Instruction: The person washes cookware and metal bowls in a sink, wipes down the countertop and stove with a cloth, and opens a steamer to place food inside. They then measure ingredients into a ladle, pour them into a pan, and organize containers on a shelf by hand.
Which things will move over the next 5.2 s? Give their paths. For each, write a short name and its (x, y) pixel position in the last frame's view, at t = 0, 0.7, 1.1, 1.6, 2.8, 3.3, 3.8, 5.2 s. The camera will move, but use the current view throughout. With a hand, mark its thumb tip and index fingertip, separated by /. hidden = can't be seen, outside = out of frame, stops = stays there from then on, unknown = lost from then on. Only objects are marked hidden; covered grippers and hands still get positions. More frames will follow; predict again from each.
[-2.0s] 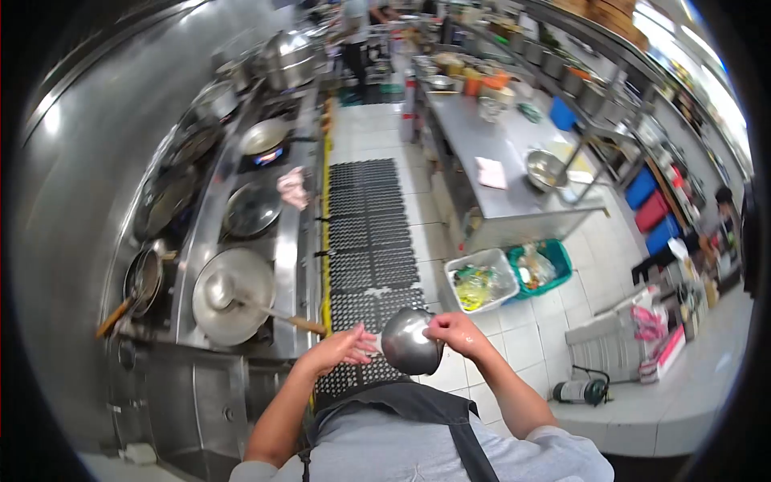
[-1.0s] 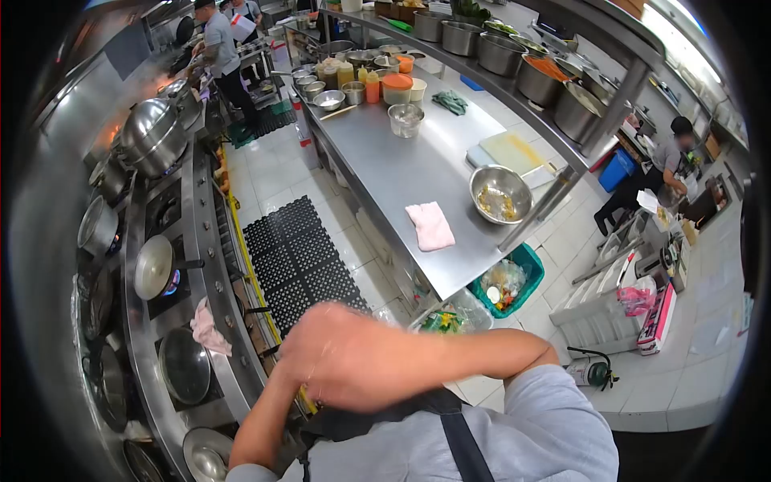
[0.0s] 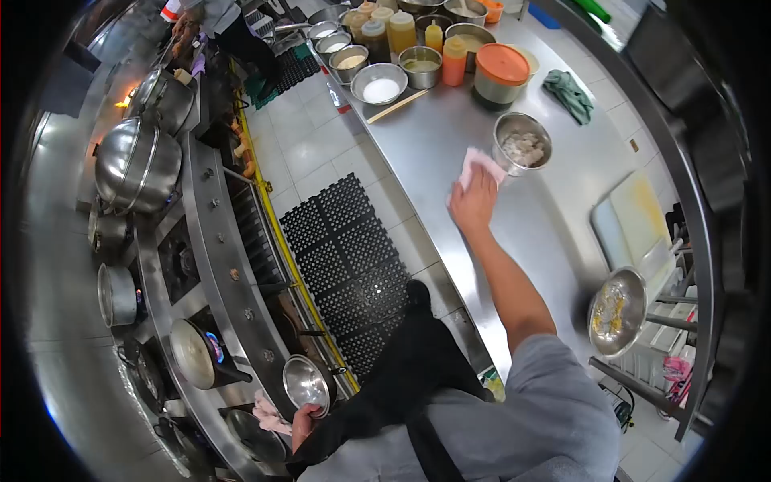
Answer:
nested small steel bowls: (307, 386) (320, 311) (317, 297) (313, 329) (319, 314) (325, 288) (292, 308) hidden
folded pink cloth: (481, 167) (500, 300) (562, 388) (576, 164) (571, 352) (534, 351) (534, 351) hidden
left hand: (314, 405)/(323, 406) (309, 331)/(318, 325) (306, 317)/(316, 311) (304, 350)/(306, 348) (304, 337)/(317, 326) (308, 313)/(309, 287) (245, 313)/(270, 312) (300, 352)/(307, 363)
right hand: (459, 182)/(475, 163) (471, 323)/(492, 301) (561, 387)/(570, 384) (576, 170)/(585, 156) (560, 345)/(576, 340) (456, 313)/(484, 286) (313, 314)/(319, 297) (493, 37)/(497, 41)

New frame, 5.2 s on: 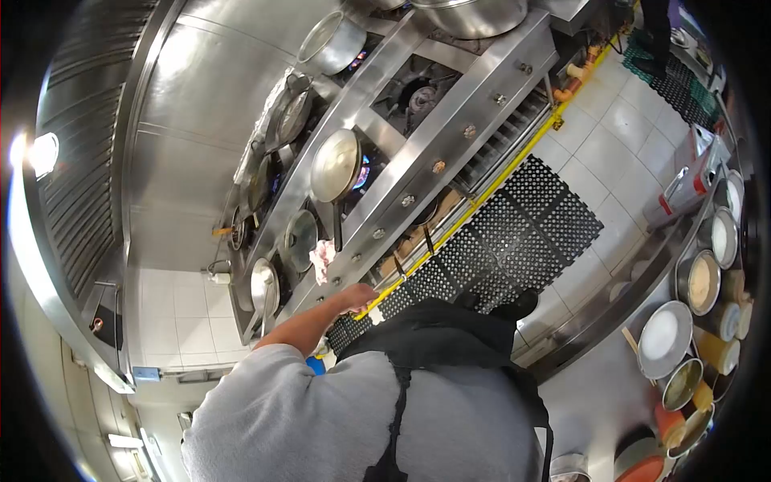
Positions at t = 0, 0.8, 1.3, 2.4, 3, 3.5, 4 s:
glass lid: (300, 240) (300, 240) (300, 240) (300, 242) (283, 273) (438, 296) (484, 270)
left hand: (379, 295)/(374, 300) (360, 322)/(359, 328) (346, 386)/(352, 388) (319, 372)/(325, 371) (303, 307)/(306, 303) (325, 263)/(322, 253) (328, 269)/(321, 250)

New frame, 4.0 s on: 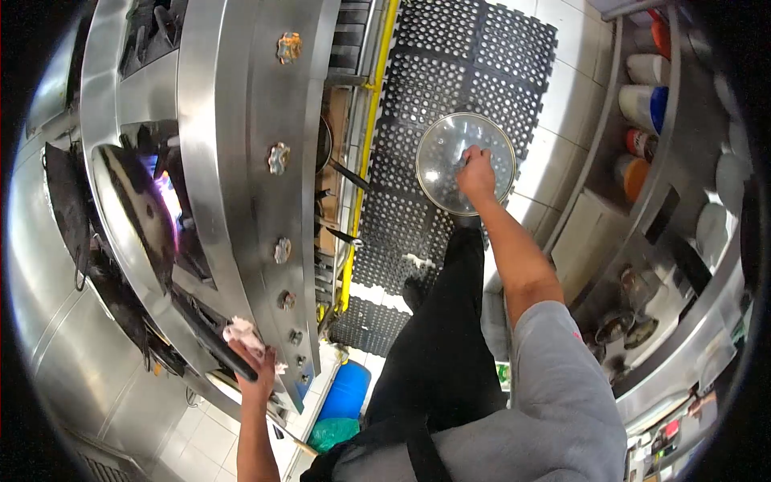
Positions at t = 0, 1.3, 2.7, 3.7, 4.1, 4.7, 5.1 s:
crumpled pink cloth: (246, 339) (245, 341) (170, 339) (239, 396) (224, 374) (274, 399) (213, 377)
silver wok: hidden hidden (249, 383) (327, 435) (355, 439) (335, 444) (287, 426)
long ladle with wooden handle: (263, 406) (263, 406) (263, 406) (334, 444) (361, 445) (343, 449) (295, 437)
left hand: (271, 355)/(238, 340) (288, 349)/(249, 324) (282, 427)/(286, 426) (368, 469)/(371, 468) (390, 468)/(391, 470) (380, 470)/(380, 472) (333, 466)/(333, 466)
right hand: (466, 169)/(468, 155) (353, 84)/(352, 68) (166, 355)/(157, 344) (229, 402)/(225, 398) (225, 381)/(221, 378) (285, 413)/(278, 413) (217, 392)/(211, 385)

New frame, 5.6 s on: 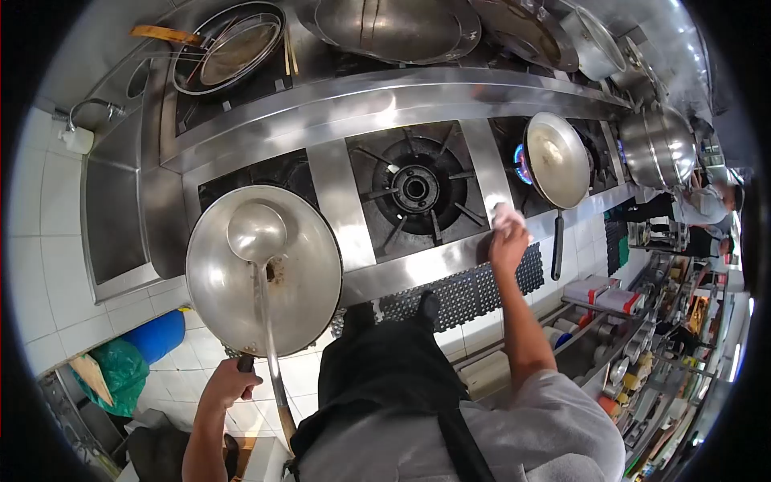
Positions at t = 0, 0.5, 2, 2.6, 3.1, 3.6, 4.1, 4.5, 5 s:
crumpled pink cloth: (505, 219) (321, 95) (356, 255) (356, 255) (356, 255) (356, 255) (356, 255) (356, 255) (407, 261)
silver wok: (264, 271) (256, 243) (251, 236) stops
long ladle with wooden handle: (265, 307) (259, 280) (281, 283) (335, 362) (628, 286) (535, 354) (516, 355) (521, 351) (522, 376)
left hand: (259, 381)/(250, 382) (249, 343)/(247, 349) (319, 335)/(310, 330) (451, 401)/(436, 412) (575, 347)/(573, 325) (555, 228)/(553, 250) (559, 229)/(553, 250) (531, 245)/(518, 240) (402, 283)/(408, 264)
right hand: (498, 226)/(506, 219) (331, 103)/(326, 82) (493, 350)/(492, 336) (532, 380)/(526, 363) (599, 326)/(599, 318) (520, 374)/(517, 378) (496, 388)/(489, 387) (504, 393)/(499, 394) (511, 399)/(509, 403)

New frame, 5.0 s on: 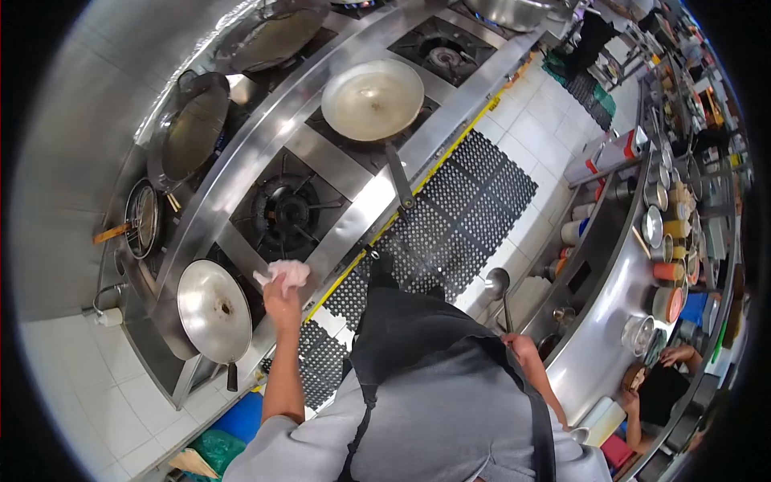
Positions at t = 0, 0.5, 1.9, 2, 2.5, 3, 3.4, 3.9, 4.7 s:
crumpled pink cloth: (286, 274) (374, 190) (264, 300) (259, 301) (269, 294) hidden hidden hidden hidden
long ladle with wooden handle: (504, 306) (502, 324) (451, 297) (422, 283) (263, 248) (242, 236) hidden hidden hidden
bamboo basket of dumplings: (634, 377) (634, 377) (634, 377) (634, 377) (634, 377) (634, 377) (637, 265) (633, 267) (623, 84)
left hand: (290, 291)/(285, 275) (400, 202)/(395, 174) (264, 303)/(255, 297) (284, 296)/(278, 292) (283, 249)/(279, 242) (275, 240)/(261, 243) (386, 89)/(372, 75) outside (620, 79)/(621, 73)
right hand: (505, 336)/(504, 341) (500, 367)/(499, 367) (499, 336)/(496, 330) (480, 323)/(476, 310) (357, 287)/(344, 265) (610, 261)/(608, 263) (639, 281)/(631, 286) (639, 276)/(635, 286) (631, 100)/(630, 105)

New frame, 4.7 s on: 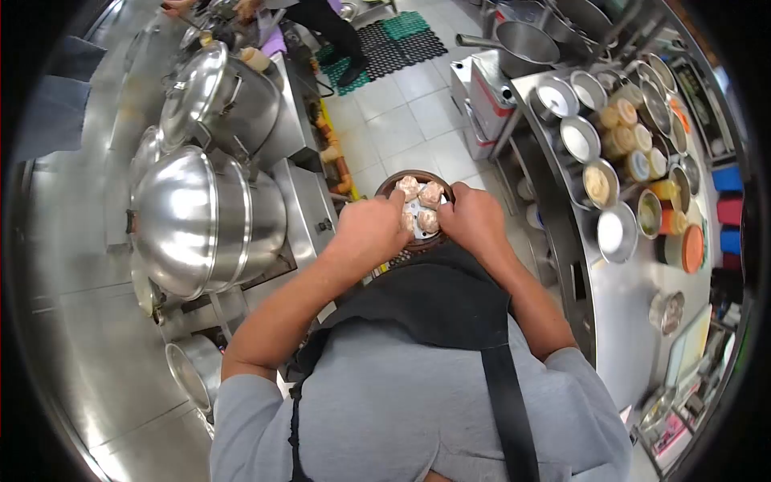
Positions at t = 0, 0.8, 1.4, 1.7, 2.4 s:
bamboo basket of dumplings: (416, 210) (368, 198) (344, 196) (342, 179) (354, 176)
domed steel steamer lid: (176, 222) (176, 222) (176, 222) (182, 221) (147, 250)
left hand: (405, 233)/(393, 210) (364, 220)/(361, 202) (205, 189)/(194, 173) (128, 209)/(128, 212) (92, 259)/(100, 259)
right hand: (450, 205)/(458, 202) (391, 178)/(398, 172) (365, 172)/(370, 166) (361, 150)/(366, 143) (373, 149)/(378, 141)

